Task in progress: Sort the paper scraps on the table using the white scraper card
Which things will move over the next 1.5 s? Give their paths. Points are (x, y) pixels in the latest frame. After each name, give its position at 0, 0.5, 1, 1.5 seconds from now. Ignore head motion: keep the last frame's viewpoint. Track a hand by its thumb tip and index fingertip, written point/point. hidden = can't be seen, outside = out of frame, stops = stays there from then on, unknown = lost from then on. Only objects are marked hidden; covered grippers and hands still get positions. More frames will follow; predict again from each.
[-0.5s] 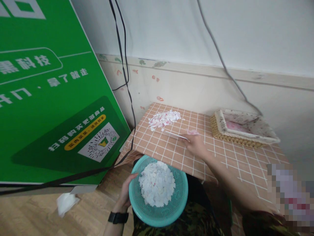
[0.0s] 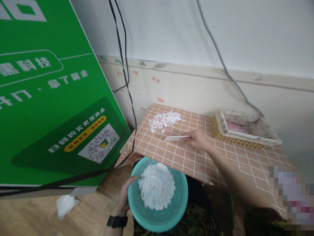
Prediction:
white scraper card: (177, 138) (173, 132) (178, 166) (186, 122)
right hand: (183, 138)/(180, 138) (179, 133)/(178, 134) (186, 164)/(180, 168) (193, 123)/(192, 122)

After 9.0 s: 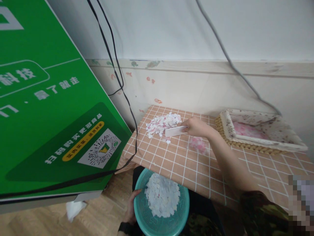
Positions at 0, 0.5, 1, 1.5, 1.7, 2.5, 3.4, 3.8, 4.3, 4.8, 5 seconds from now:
white scraper card: (176, 131) (178, 136) (176, 136) (174, 135) (174, 135) (173, 138) (173, 139) (175, 139) (174, 141) (175, 145) (175, 143)
small clump of white paper scraps: (168, 141) (167, 143) (166, 142) (165, 143) (164, 145) (164, 149) (164, 149) (164, 149) (167, 152) stops
right hand: (186, 129)/(183, 130) (188, 133)/(186, 135) (188, 133)/(186, 135) (185, 133)/(184, 135) (184, 134)/(183, 136) (184, 136)/(183, 138) (183, 137)/(183, 139) (186, 137)/(186, 139) (187, 138)/(186, 140) stops

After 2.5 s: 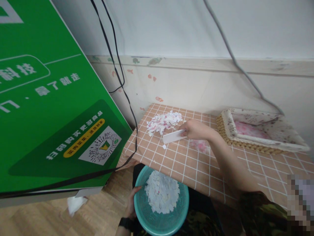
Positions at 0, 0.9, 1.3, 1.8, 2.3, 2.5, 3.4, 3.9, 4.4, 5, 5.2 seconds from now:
teal plastic basket: (161, 199) (161, 200) (162, 200) (162, 200) (161, 200) (161, 200) (161, 200) (150, 199) (149, 199) (150, 202) (152, 204)
white scraper card: (174, 136) (173, 137) (176, 138) (175, 139) (176, 143) (176, 141) (183, 147) (177, 161) (151, 178) (173, 137) (171, 140)
small clump of white paper scraps: (164, 147) (164, 147) (164, 147) (167, 150) (167, 152) (167, 151) (168, 160) (167, 161) (145, 181) hidden hidden
left hand: (142, 186)/(147, 187) (142, 187)/(147, 187) (142, 187)/(147, 187) (142, 187)/(147, 186) (141, 182)/(145, 179) (141, 182)/(145, 178) (141, 187)/(145, 187) (129, 193)/(133, 191) (128, 191)/(132, 190) (129, 192)/(133, 191) (131, 193)/(135, 192)
right hand: (185, 135)/(184, 136) (184, 136)/(184, 137) (187, 135)/(187, 137) (188, 136)/(187, 139) (188, 139)/(186, 141) (188, 137)/(185, 139) (195, 149)/(193, 151) (187, 171)/(182, 165) (163, 186)/(158, 183) (181, 143)/(179, 142) (180, 144)/(177, 142)

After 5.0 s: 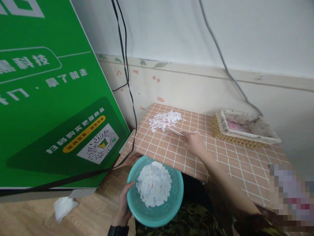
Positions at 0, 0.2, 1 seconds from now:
white scraper card: (176, 132) (174, 134) (170, 127)
right hand: (183, 137)/(181, 136) (183, 137)/(180, 136) (180, 129)/(177, 129)

